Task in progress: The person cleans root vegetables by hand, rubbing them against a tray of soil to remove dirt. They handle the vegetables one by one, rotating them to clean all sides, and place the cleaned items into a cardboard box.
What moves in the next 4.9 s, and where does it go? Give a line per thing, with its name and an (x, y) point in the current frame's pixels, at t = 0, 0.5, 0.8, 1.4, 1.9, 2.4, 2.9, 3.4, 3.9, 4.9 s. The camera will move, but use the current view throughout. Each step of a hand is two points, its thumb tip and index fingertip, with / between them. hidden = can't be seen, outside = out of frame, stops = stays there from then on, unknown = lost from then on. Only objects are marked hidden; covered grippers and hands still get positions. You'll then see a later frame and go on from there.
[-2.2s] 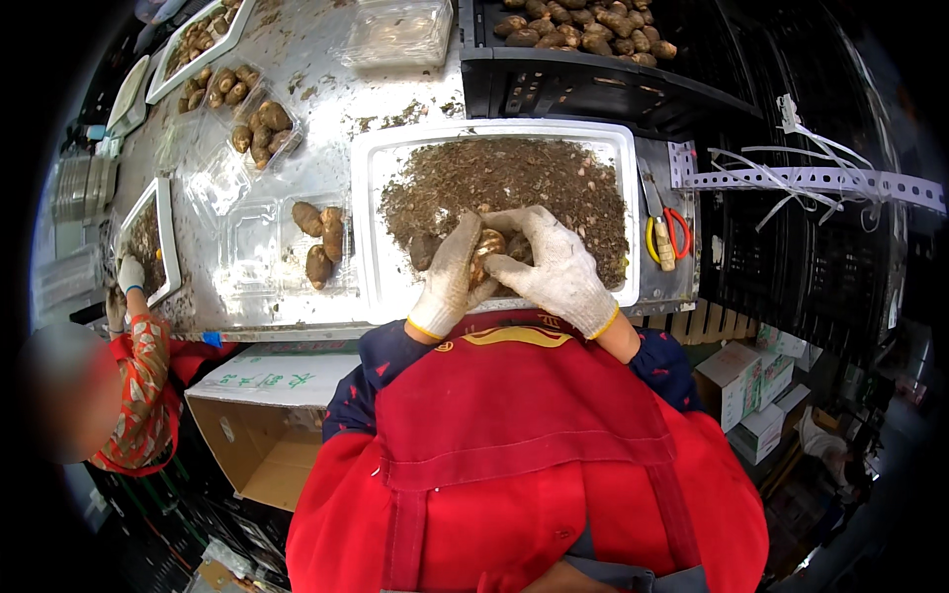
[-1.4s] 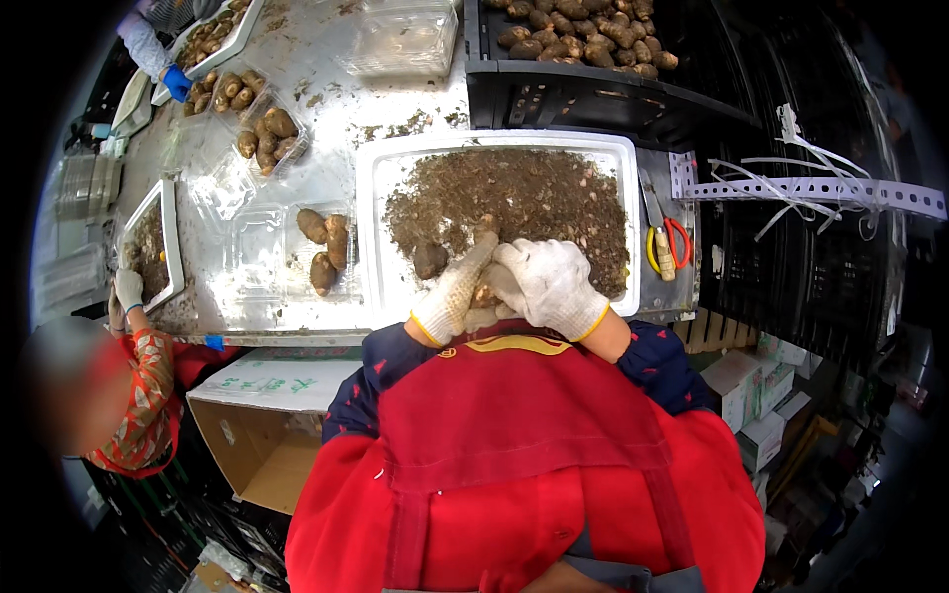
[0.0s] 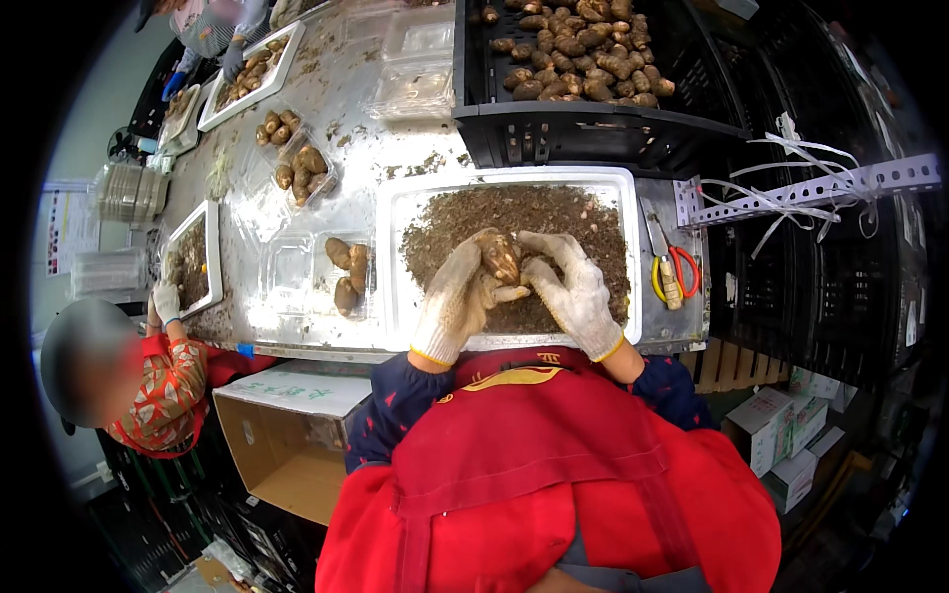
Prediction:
knobby taro root with pale patches: (500, 258) (496, 277) (491, 284) (499, 266) (490, 268) (487, 268) (490, 267) (490, 262) (472, 261) (352, 258)
left hand: (464, 245)/(497, 235) (474, 267)/(491, 247) (483, 284)/(486, 262) (471, 266)/(483, 260) (477, 267)/(482, 254) (468, 264)/(483, 249) (477, 278)/(480, 259) (475, 270)/(483, 268) (446, 253)/(484, 279) (348, 268)/(380, 262)
right hand: (525, 272)/(528, 238) (509, 288)/(509, 256) (508, 281)/(501, 260) (504, 280)/(501, 237) (515, 269)/(498, 244) (509, 267)/(495, 241) (504, 274)/(493, 240) (496, 274)/(495, 241) (521, 267)/(511, 264) (532, 275)/(528, 266)

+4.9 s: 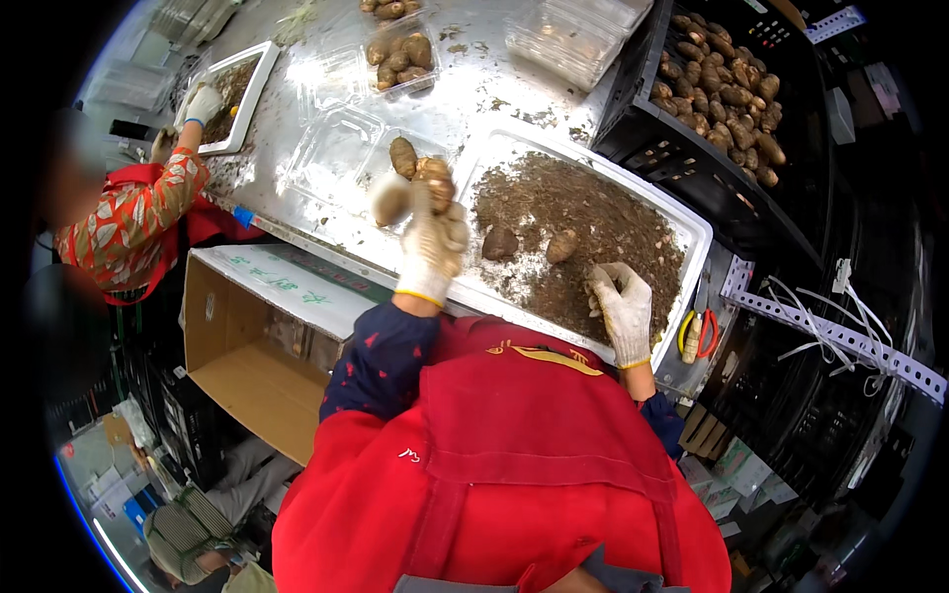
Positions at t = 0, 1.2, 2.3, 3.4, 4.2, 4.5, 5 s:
knobby taro root with pale patches: (432, 172) (418, 151) stops
large dark brown taro root: (500, 242) (533, 238) (546, 254) (553, 245) (554, 249) (555, 240) (553, 257)
left hand: (417, 179)/(450, 188) (498, 214)/(544, 225) (531, 230)/(547, 243) (522, 216)/(567, 237) (522, 218)/(556, 227) (526, 217)/(561, 227) (534, 229)/(563, 231)
right hand: (594, 275)/(591, 263) (576, 281)/(577, 260) (562, 267)/(570, 240) (582, 262)/(585, 243) (565, 272)/(580, 240) (559, 273)/(580, 234) (564, 274)/(567, 240)

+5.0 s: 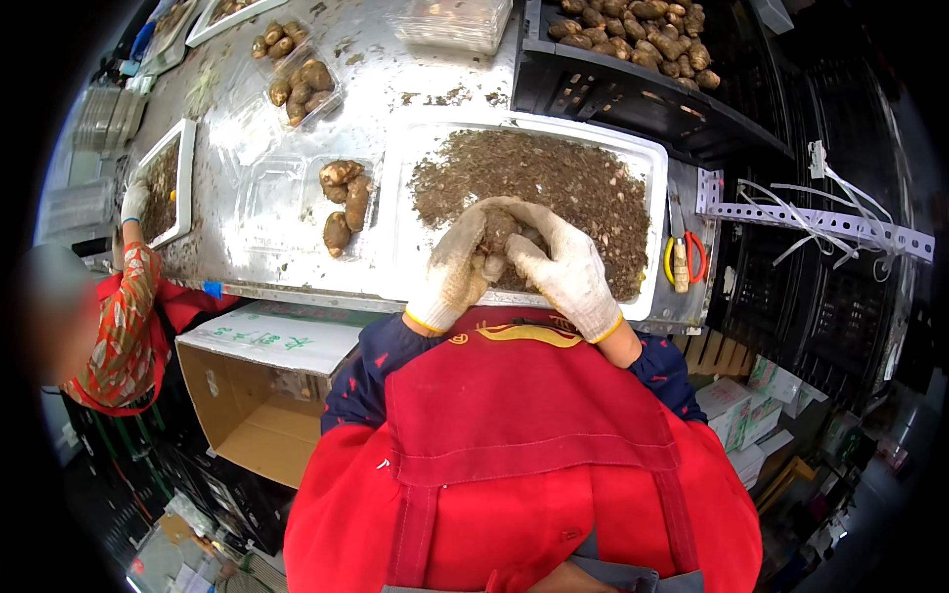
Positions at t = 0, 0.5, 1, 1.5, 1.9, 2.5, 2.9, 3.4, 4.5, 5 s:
large dark brown taro root: (497, 231) (497, 227) (505, 219) (513, 217) (518, 235) (522, 240) (520, 240) (520, 244) (521, 250) (521, 253)
left hand: (471, 209)/(504, 201) (461, 208)/(506, 213) (480, 220)/(500, 192) (512, 244)/(498, 193) (517, 254)/(520, 203) (517, 267)/(521, 214) (523, 269)/(520, 215) (523, 271)/(517, 211) (510, 263)/(514, 227) (495, 261)/(510, 229)
right hand: (513, 244)/(509, 209) (522, 238)/(508, 200) (536, 227)/(529, 203) (541, 232)/(540, 199) (532, 244)/(535, 209) (553, 243)/(541, 229) (545, 241)/(537, 220) (546, 251)/(534, 221) (542, 252)/(534, 229) (557, 249)/(543, 230)

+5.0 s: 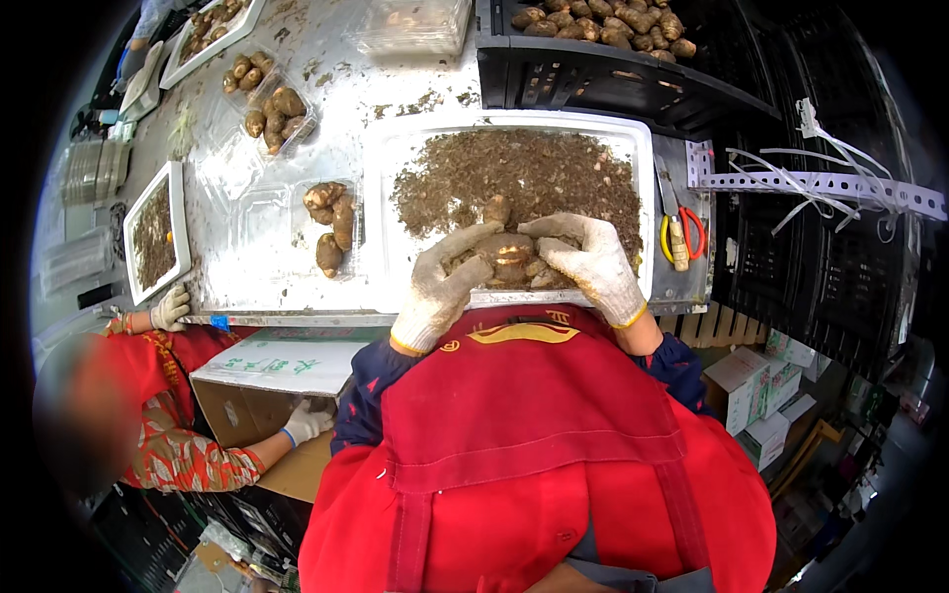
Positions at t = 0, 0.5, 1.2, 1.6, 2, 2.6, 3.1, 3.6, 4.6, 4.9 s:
left hand: (482, 265)/(494, 230) (484, 264)/(489, 224) (484, 265)/(491, 223) (490, 277)/(489, 230) (491, 287)/(494, 239) (490, 283)/(493, 233) (494, 274)/(488, 217) (509, 267)/(497, 214) (487, 254)/(493, 220) (486, 251)/(493, 220)
right hand: (542, 245)/(527, 227) (527, 248)/(517, 223) (532, 244)/(519, 230) (534, 253)/(522, 232) (539, 254)/(524, 243) (539, 252)/(523, 241) (534, 246)/(519, 230) (538, 245)/(520, 215) (520, 265)/(517, 219) (526, 262)/(523, 210)

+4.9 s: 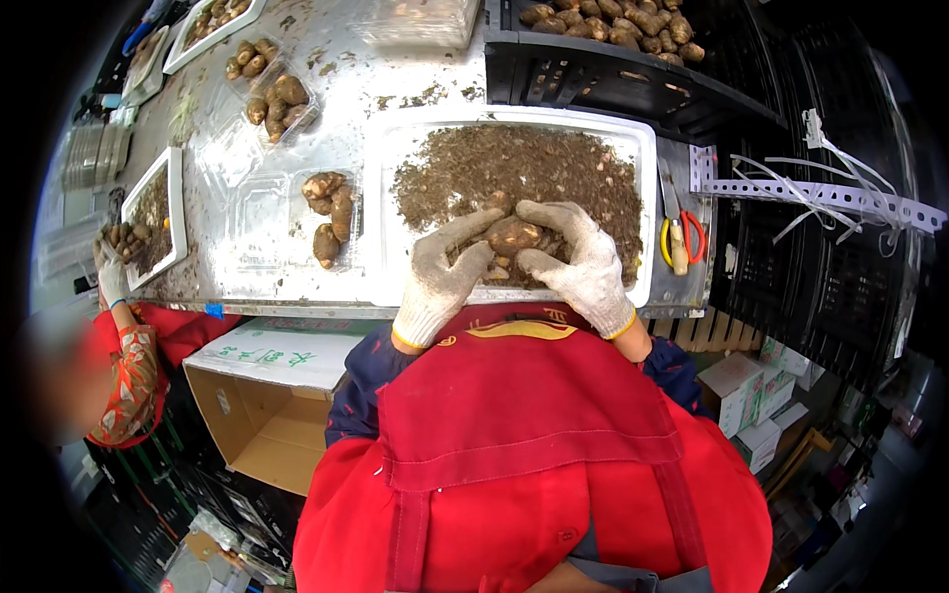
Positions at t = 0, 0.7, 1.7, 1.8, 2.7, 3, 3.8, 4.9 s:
large dark brown taro root: (513, 236) (545, 191) (545, 188) (567, 101) hidden hidden hidden hidden
oval brown taro root: (498, 202) (498, 202) (498, 202) (498, 202) (499, 212) (504, 225) (494, 230) (492, 238)
left hand: (485, 247)/(494, 216) (467, 219)/(481, 206) (485, 233)/(496, 224) (485, 233)/(496, 224) (437, 220)/(444, 206) (462, 220)/(491, 214) (492, 233)/(488, 212) (463, 219)/(493, 230)
right hand: (526, 260)/(525, 207) (582, 195)/(542, 171) (563, 173)/(541, 149) (574, 129)/(548, 101) (493, 236)/(500, 192) (487, 252)/(499, 190) (520, 238)/(506, 205) (520, 238)/(514, 203)

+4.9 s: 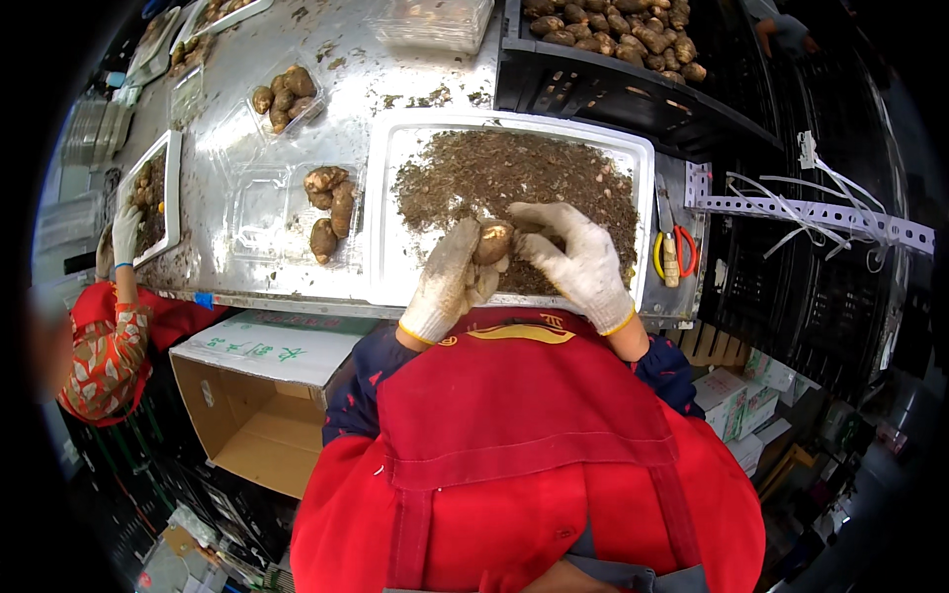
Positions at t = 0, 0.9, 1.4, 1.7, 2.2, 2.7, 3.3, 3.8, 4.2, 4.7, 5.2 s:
oval brown taro root: (492, 242) (516, 234) (497, 188) (493, 191) (505, 218) (501, 211) hidden hidden hidden hidden hidden
left hand: (466, 221)/(494, 234) (510, 197)/(521, 239) (464, 161)/(491, 177) (457, 159)/(510, 194) (490, 199)/(497, 181) (455, 199)/(491, 187) (489, 237)/(502, 235) (515, 226)/(502, 213) (508, 218)/(509, 239) (474, 242)/(488, 213) (483, 189)/(489, 150)
right hand: (522, 243)/(517, 208) (523, 215)/(519, 171) (526, 183)/(506, 170) (511, 219)/(521, 161) (499, 240)/(517, 191) (510, 241)/(521, 188) (487, 252)/(476, 175) (490, 217)/(493, 191) (470, 244)/(445, 195) (460, 265)/(425, 233) (497, 141)/(488, 101)

